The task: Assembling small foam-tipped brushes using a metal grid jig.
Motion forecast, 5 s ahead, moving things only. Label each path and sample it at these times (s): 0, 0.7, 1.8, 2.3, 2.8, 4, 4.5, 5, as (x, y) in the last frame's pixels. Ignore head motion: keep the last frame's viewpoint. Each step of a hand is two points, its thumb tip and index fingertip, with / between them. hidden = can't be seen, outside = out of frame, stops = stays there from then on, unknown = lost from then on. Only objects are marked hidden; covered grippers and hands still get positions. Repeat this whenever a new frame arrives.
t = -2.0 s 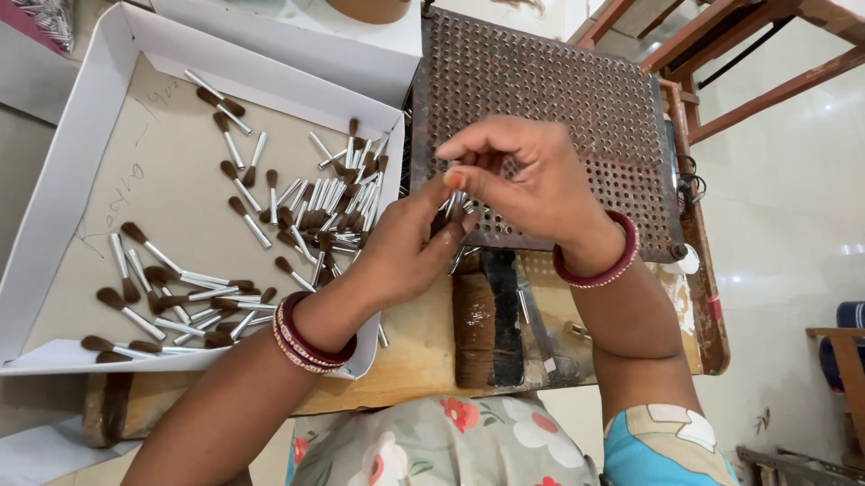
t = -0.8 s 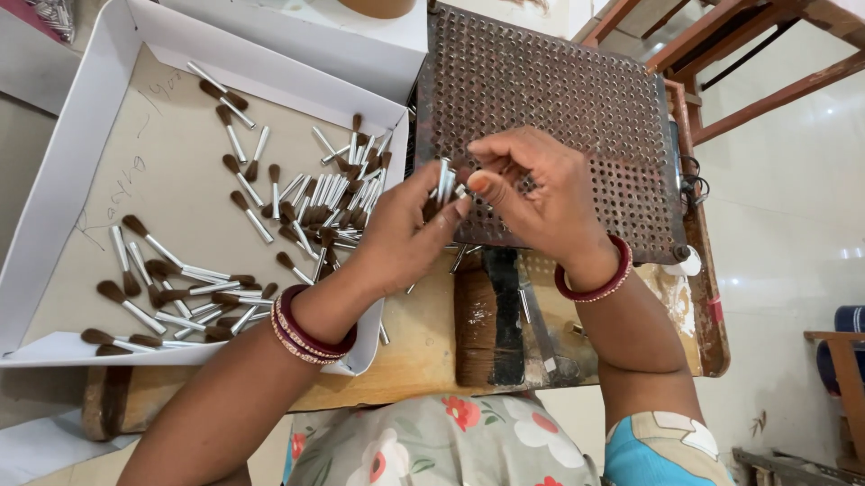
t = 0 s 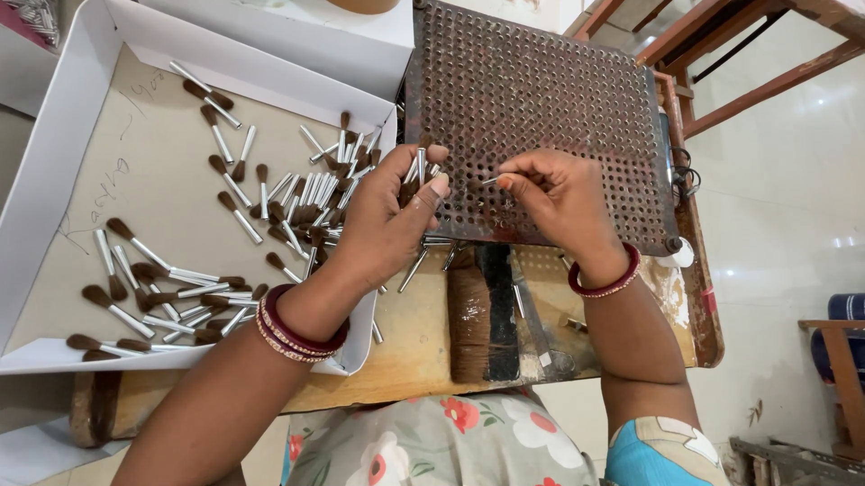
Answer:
bunch of silver brush heads: (419, 171) (443, 194) (413, 169) (411, 167) (426, 205) (407, 176) (400, 173) (407, 181)
silver brush head with brown tip: hidden hidden hidden hidden hidden (483, 189) (460, 202) hidden
left hand: (446, 184)/(446, 158) (463, 211)/(464, 178) (441, 184)/(436, 150) (438, 177)/(436, 151) (418, 157)/(451, 170) (427, 166)/(441, 161) (401, 146)/(419, 145) (389, 142)/(420, 146)
right hand: (503, 178)/(506, 169) (461, 191)/(473, 165) (509, 144)/(510, 138) (478, 145)/(508, 148) (447, 207)/(442, 188) (511, 195)/(509, 178) (477, 198)/(480, 189) (409, 264)/(408, 237)

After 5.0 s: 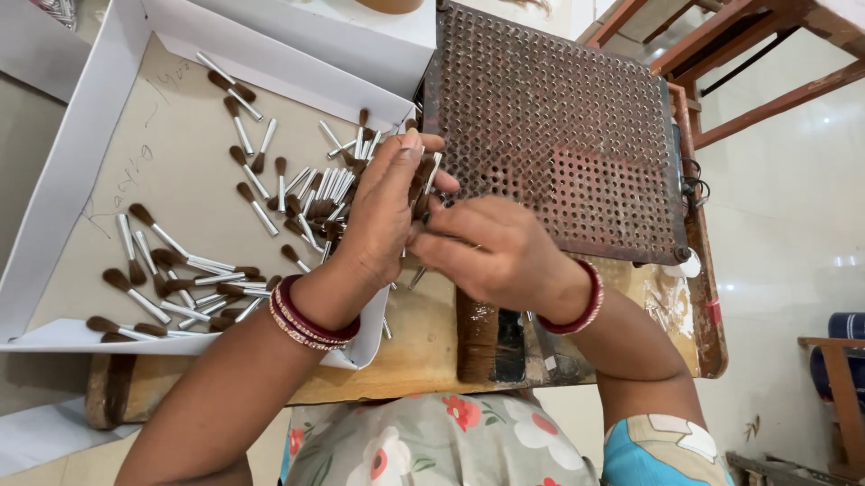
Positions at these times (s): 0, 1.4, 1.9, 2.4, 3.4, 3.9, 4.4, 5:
bunch of silver brush heads: (424, 181) (424, 186) (439, 209) (432, 201) (441, 193) (451, 203) (432, 193) (425, 164)
silver brush head with brown tip: hidden hidden (470, 200) (493, 218) hidden hidden hidden hidden
silver brush head with brown tip: hidden hidden hidden hidden hidden (433, 241) (501, 196) hidden
left hand: (410, 141)/(439, 147) (405, 141)/(440, 152) (438, 163)/(469, 178) (426, 151)/(459, 173) (431, 148)/(468, 175) (445, 164)/(477, 180) (431, 156)/(454, 161) (437, 158)/(448, 155)
right hand: (426, 264)/(426, 236) (452, 217)/(482, 202) (491, 191)/(484, 186) (509, 212)/(515, 206) (445, 245)/(441, 231) (450, 249)/(452, 242) (519, 199)/(517, 185) (491, 199)/(514, 199)

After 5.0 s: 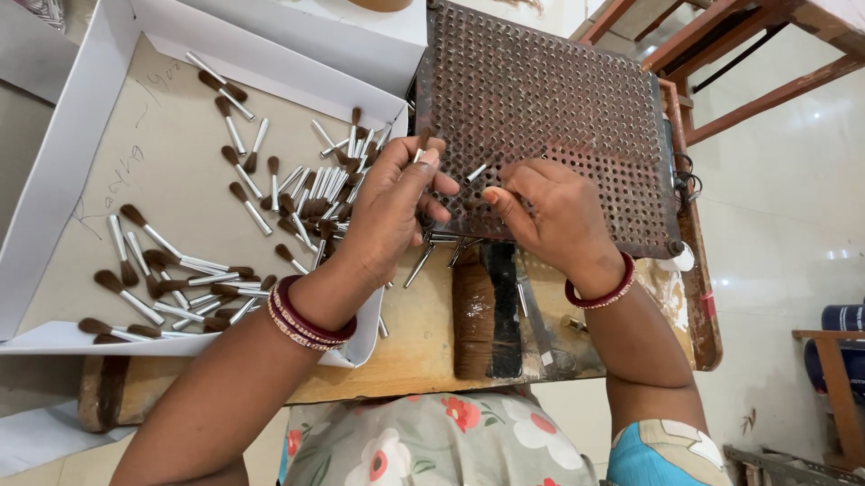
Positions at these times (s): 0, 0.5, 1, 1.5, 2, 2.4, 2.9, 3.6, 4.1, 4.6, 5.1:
bunch of silver brush heads: (420, 159) (412, 151) (404, 146) (407, 144) (424, 184) (429, 193) (425, 159) (428, 156) (420, 176) (406, 177) (402, 177)
silver brush head with brown tip: (476, 173) (489, 176) (502, 178) (495, 194) hidden hidden hidden hidden hidden hidden hidden
silver brush head with brown tip: hidden hidden hidden hidden (437, 177) (446, 174) (498, 206) hidden hidden hidden hidden
silver brush head with brown tip: hidden hidden hidden hidden hidden hidden hidden hidden (514, 172) (492, 168) hidden
left hand: (432, 154)/(443, 151) (430, 167)/(434, 133) (423, 154)/(430, 141) (420, 149)/(433, 142) (410, 147)/(444, 144) (426, 159)/(454, 145) (436, 172)/(445, 148) (436, 165)/(447, 152) (451, 170)/(456, 165) (448, 167)/(453, 153) (450, 165)/(450, 150)
right hand: (487, 194)/(509, 194) (469, 183)/(481, 173) (520, 183)/(518, 164) (505, 189)/(518, 187) (442, 188)/(460, 176) (446, 180)/(465, 136) (522, 200)/(519, 189) (491, 182)/(508, 187) (531, 170)/(540, 162) (501, 159)/(520, 163) (472, 144)/(501, 152)

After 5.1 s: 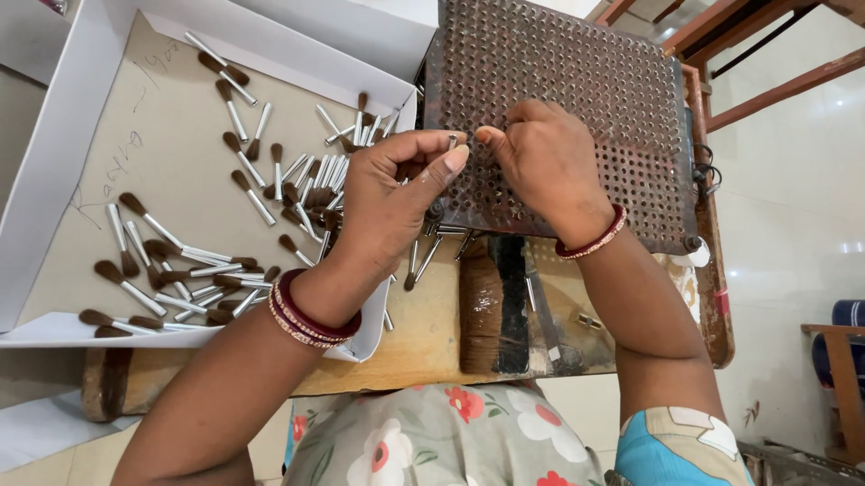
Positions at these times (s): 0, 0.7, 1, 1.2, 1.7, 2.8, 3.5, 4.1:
bunch of silver brush heads: (409, 170) (406, 171) (412, 164) (409, 168) (411, 167) (427, 184) stops
silver brush head with brown tip: (411, 266) (409, 277) (417, 274) (514, 199) (508, 200) hidden hidden hidden
silver brush head with brown tip: (451, 146) (451, 157) (462, 160) (465, 164) (467, 165) (528, 187) hidden hidden
left hand: (460, 158)/(461, 142) (461, 152)/(460, 137) (467, 157)/(464, 141) (467, 158)/(461, 152) (469, 159)/(460, 157) (470, 174)/(473, 162) (427, 138)/(447, 142) (387, 112)/(444, 137)
right hand: (483, 135)/(513, 145) (436, 273)/(420, 255) (448, 273)/(435, 257) (529, 204)/(527, 192) (522, 198)/(533, 191) (526, 199)/(521, 161) (501, 199)/(525, 198) (427, 230)/(409, 217)

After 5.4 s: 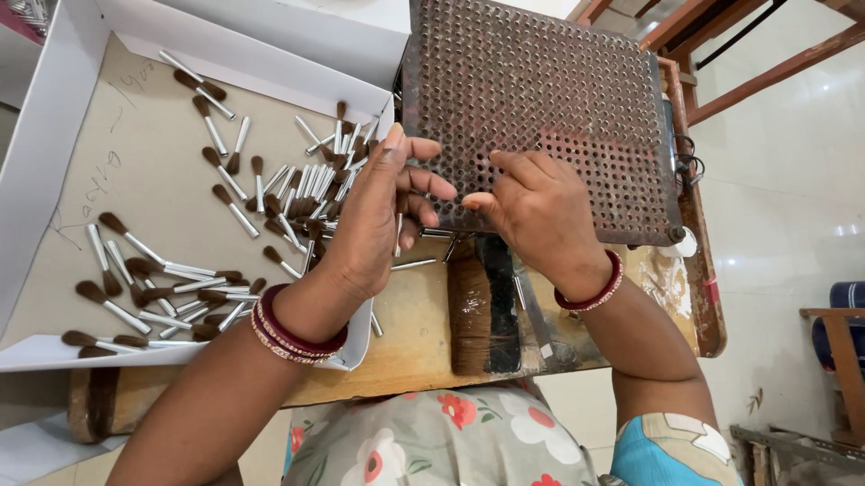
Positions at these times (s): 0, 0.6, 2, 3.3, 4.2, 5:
silver brush head with brown tip: (399, 227) (431, 217) hidden hidden hidden hidden
bunch of silver brush heads: hidden hidden hidden hidden (341, 196) (306, 138)
left hand: (390, 135)/(434, 152) (384, 133)/(430, 146) (356, 144)/(371, 120) (237, 313)/(273, 186) (330, 199)/(325, 189) (324, 140)/(330, 137)
right hand: (466, 206)/(499, 196) (441, 231)/(438, 227) (587, 257)/(597, 238) (563, 302)/(570, 292) (571, 295)/(578, 288) (537, 225)/(532, 193)

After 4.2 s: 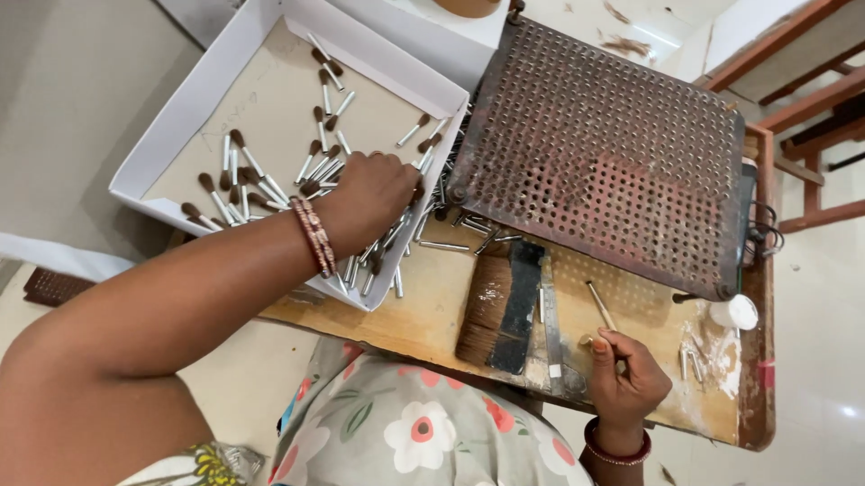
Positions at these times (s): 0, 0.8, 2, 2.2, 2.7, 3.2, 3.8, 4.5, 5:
bunch of silver brush heads: (409, 193) (393, 132) (470, 178) (469, 181) (479, 165) (485, 172) (481, 188) (487, 185) (488, 182)
silver brush head with brown tip: hidden hidden hidden hidden hidden hidden hidden (574, 175) (555, 179)
left hand: (400, 192)/(399, 185) (405, 135)/(411, 137) (480, 187)/(486, 182) (481, 191)/(487, 175) (490, 177)/(494, 173) (496, 188)/(500, 172) (485, 219)/(493, 188) (498, 203)/(495, 189) (499, 202)/(499, 188)
right hand: (603, 336)/(612, 332) (565, 236)/(568, 209) (576, 174)/(577, 169) (568, 174)/(573, 168) (543, 161)/(560, 165) (530, 152)/(550, 171) (483, 199)/(479, 177) (585, 179)/(590, 167) (565, 176)/(579, 181)

